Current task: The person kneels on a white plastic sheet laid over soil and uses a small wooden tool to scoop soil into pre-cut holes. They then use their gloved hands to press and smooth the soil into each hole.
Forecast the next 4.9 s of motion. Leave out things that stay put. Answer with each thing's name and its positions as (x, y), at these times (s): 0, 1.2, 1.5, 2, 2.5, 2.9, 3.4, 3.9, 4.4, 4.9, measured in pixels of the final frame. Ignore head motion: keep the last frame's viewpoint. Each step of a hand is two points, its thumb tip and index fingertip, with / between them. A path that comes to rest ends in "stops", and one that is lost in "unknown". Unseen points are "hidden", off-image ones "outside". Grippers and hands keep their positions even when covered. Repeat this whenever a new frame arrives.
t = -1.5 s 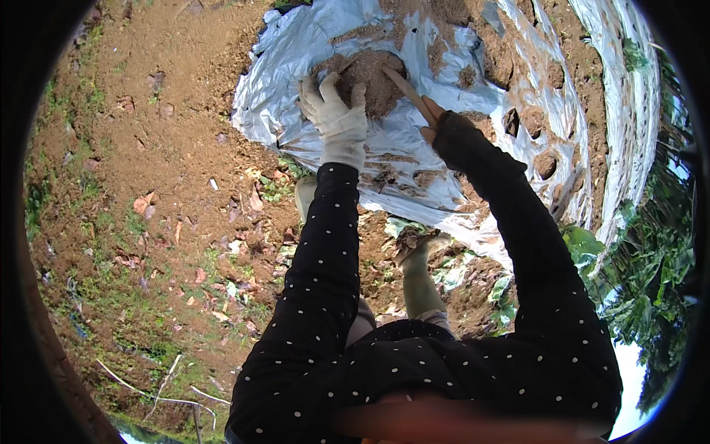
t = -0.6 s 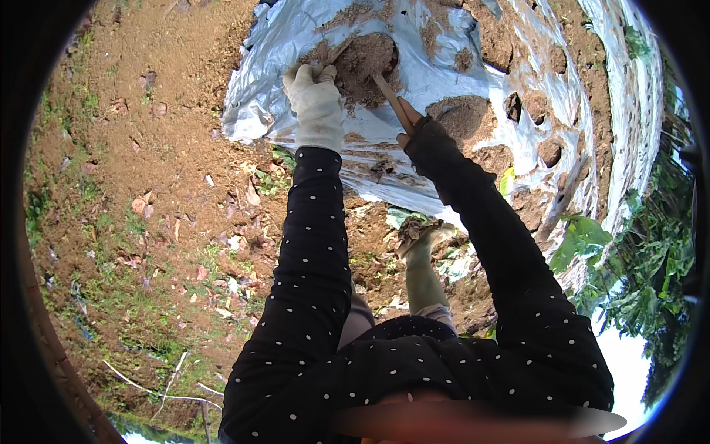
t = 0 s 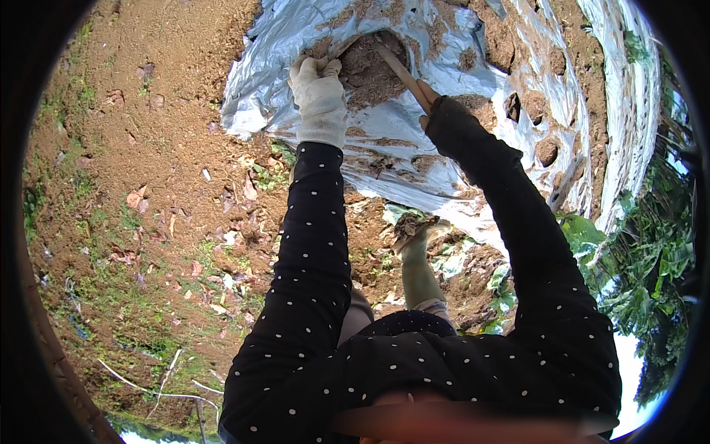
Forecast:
pointed wooden digging stick: (422, 98) (439, 119) (420, 158) (427, 110) (436, 129) (355, 245) (330, 222) (322, 214) (327, 209) (332, 209)
left hand: (337, 63)/(328, 66) (339, 64)/(327, 69) (340, 70)/(327, 73) (337, 68)/(322, 68) (343, 75)/(318, 69) (344, 212)/(343, 208) (294, 191)/(302, 188) (292, 185)/(296, 180) (301, 178)/(303, 177) (303, 177)/(311, 171)
right hand: (420, 127)/(416, 103) (421, 135)/(417, 119) (427, 167)/(418, 161) (412, 117)/(416, 90) (441, 181)/(451, 135) (400, 130)/(399, 119) (371, 50)/(372, 43) (301, 73)/(297, 70) (356, 74)/(361, 48) (361, 71)/(350, 54)

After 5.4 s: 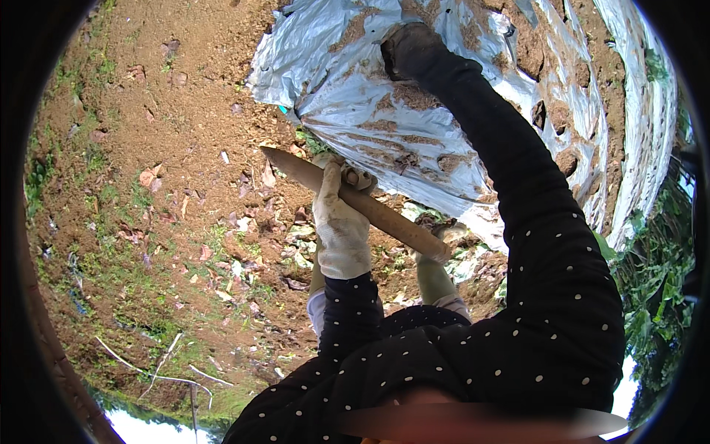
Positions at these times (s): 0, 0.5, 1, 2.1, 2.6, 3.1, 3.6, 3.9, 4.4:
left hand: (329, 165)/(337, 159) (338, 162)/(344, 160) (341, 159)/(345, 157) (345, 163)/(349, 161) (345, 162)/(351, 161) (342, 166)/(349, 163) stops
right hand: (395, 58)/(388, 45) (393, 58)/(393, 51) (397, 63)/(383, 41) (397, 64)/(378, 33) (418, 74)/(419, 36) (411, 81)/(443, 51) (375, 93)/(429, 56) (407, 28)/(428, 9) outside

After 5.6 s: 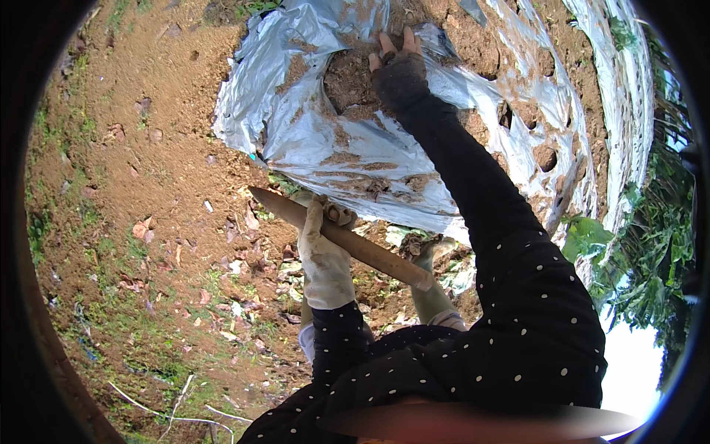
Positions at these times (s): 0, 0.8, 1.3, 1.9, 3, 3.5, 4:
pointed wooden digging stick: (341, 235) (335, 232) (336, 236) (437, 165) (329, 231) (324, 233) (392, 205)
left hand: (315, 201)/(321, 198) (310, 201)/(313, 195) (312, 206)/(317, 203) (293, 205)/(314, 193) (320, 203)/(321, 198) (315, 208)/(315, 201) (329, 212)/(341, 204)
right hand: (379, 48)/(388, 25) (332, 106)/(336, 71) (323, 121)/(335, 76) (456, 207)/(459, 191) (359, 136)/(362, 114) (319, 149)/(328, 107) (403, 251)/(407, 223)

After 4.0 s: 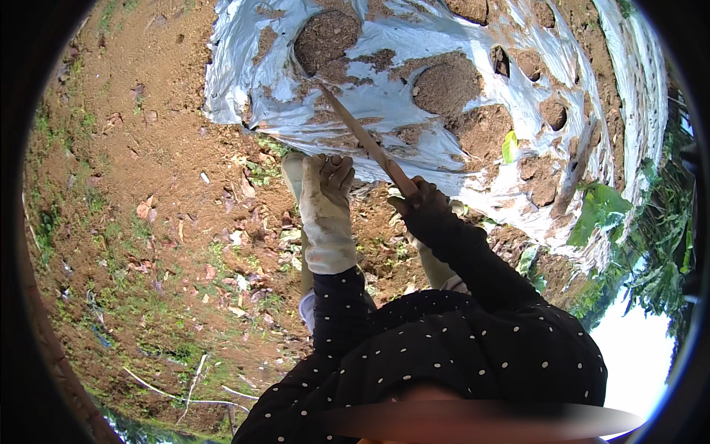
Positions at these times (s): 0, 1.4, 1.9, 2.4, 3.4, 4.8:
pointed wooden digging stick: (380, 157) hidden (502, 150) (452, 119) (475, 127) (380, 173)
left hand: (307, 163)/(323, 157) (361, 155)/(365, 153) (362, 147)/(374, 147) (362, 145)/(370, 147) (359, 148)/(373, 146) (380, 143)/(382, 155)

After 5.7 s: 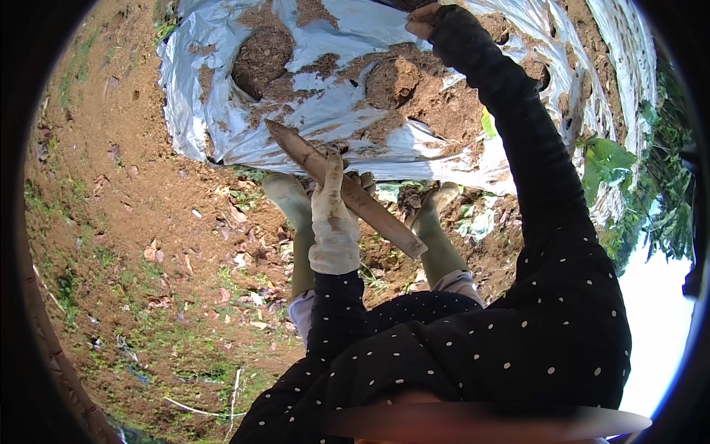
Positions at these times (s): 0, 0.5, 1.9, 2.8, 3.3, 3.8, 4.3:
pointed wooden digging stick: (347, 190) (348, 190) (347, 190) (314, 203) (315, 196) stops
left hand: (333, 165)/(339, 164) (342, 163)/(340, 167) (337, 163)/(340, 166) (279, 177)/(295, 177) (284, 167)/(298, 174) (291, 168)/(303, 178) (292, 169)/(305, 178)
right hand: (409, 25)/(411, 27) (383, 82)/(390, 64) (378, 88)/(403, 64) (415, 113)/(427, 89) (407, 23)/outside (447, 35)/(440, 32) (450, 32)/(445, 28)

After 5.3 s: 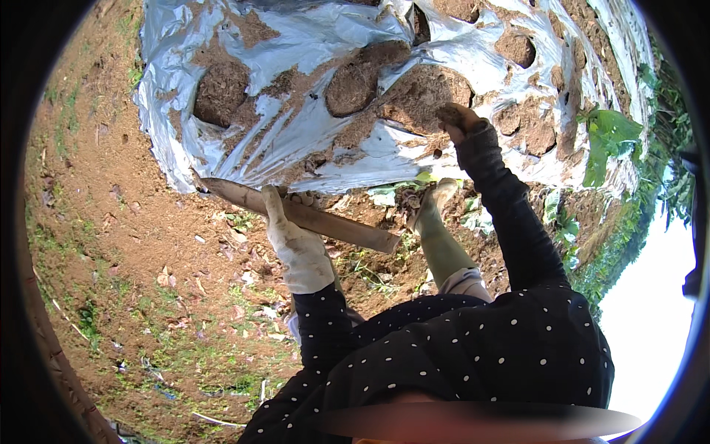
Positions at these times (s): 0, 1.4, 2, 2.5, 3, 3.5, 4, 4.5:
pointed wooden digging stick: (301, 215) (290, 209) (304, 215) (305, 216) (318, 198) (449, 134) (413, 114) (454, 106)
left hand: (269, 189)/(285, 195) (255, 187)/(274, 189) (275, 192)/(290, 196) (275, 193)/(290, 196) (300, 181)/(299, 177) (343, 105)/(336, 97) (335, 114)/(328, 95) (332, 133)/(335, 121)
right hand: (440, 130)/(440, 110) (353, 99)/(343, 79) (350, 100)/(344, 78) (352, 104)/(340, 85) (349, 106)/(337, 85) (486, 174)/(467, 139) (430, 134)/(420, 123) (465, 125)/(462, 119)

